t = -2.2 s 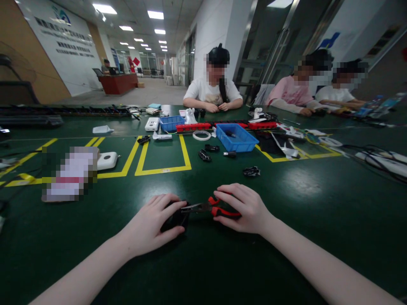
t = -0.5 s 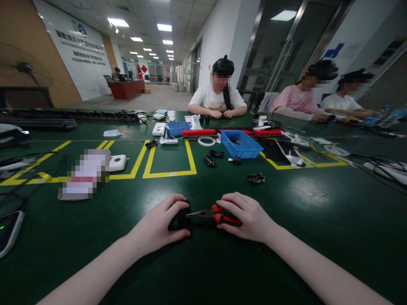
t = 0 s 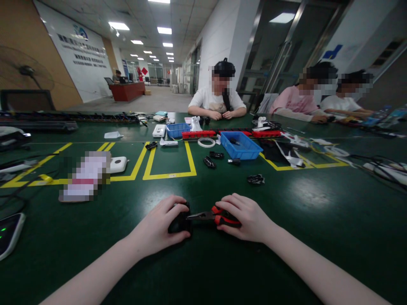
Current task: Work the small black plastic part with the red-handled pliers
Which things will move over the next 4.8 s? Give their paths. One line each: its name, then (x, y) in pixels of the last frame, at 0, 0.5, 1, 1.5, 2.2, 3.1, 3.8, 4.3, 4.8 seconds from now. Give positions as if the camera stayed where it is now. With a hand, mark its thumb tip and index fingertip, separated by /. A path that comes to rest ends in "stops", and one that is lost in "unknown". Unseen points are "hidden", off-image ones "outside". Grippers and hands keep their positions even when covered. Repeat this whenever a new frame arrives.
red-handled pliers: (214, 218) (214, 214) (214, 214) (214, 213) (219, 207) (215, 214) stops
small black plastic part: (181, 220) (179, 221) (180, 220) (180, 219) (181, 204) (189, 210) stops
left hand: (185, 232)/(190, 213) (186, 232)/(193, 213) (187, 230)/(195, 212) (185, 229)/(191, 216) (179, 216)/(188, 207) (181, 219)/(192, 215) (181, 219)/(193, 214) stops
right hand: (219, 225)/(216, 205) (220, 221)/(215, 203) (221, 219)/(215, 202) (221, 218)/(214, 201) (226, 210)/(220, 193) (220, 219)/(216, 199) stops

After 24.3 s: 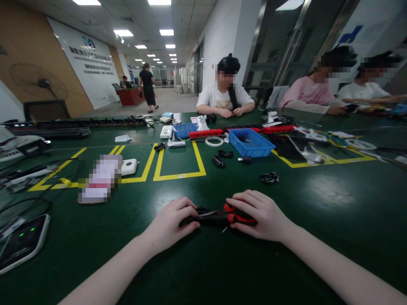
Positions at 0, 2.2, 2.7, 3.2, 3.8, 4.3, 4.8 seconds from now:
red-handled pliers: (226, 214) (245, 199) (243, 204) (244, 203) (209, 185) (206, 191) (209, 182)
small black plastic part: (196, 214) (203, 214) (203, 214) (203, 214) (201, 220) (190, 207) (188, 204)
right hand: (233, 222)/(227, 201) (237, 200)/(234, 190) (239, 205)/(233, 196) (252, 214)/(237, 198) (209, 175)/(206, 180) (207, 182)/(203, 184) (210, 174)/(205, 177)

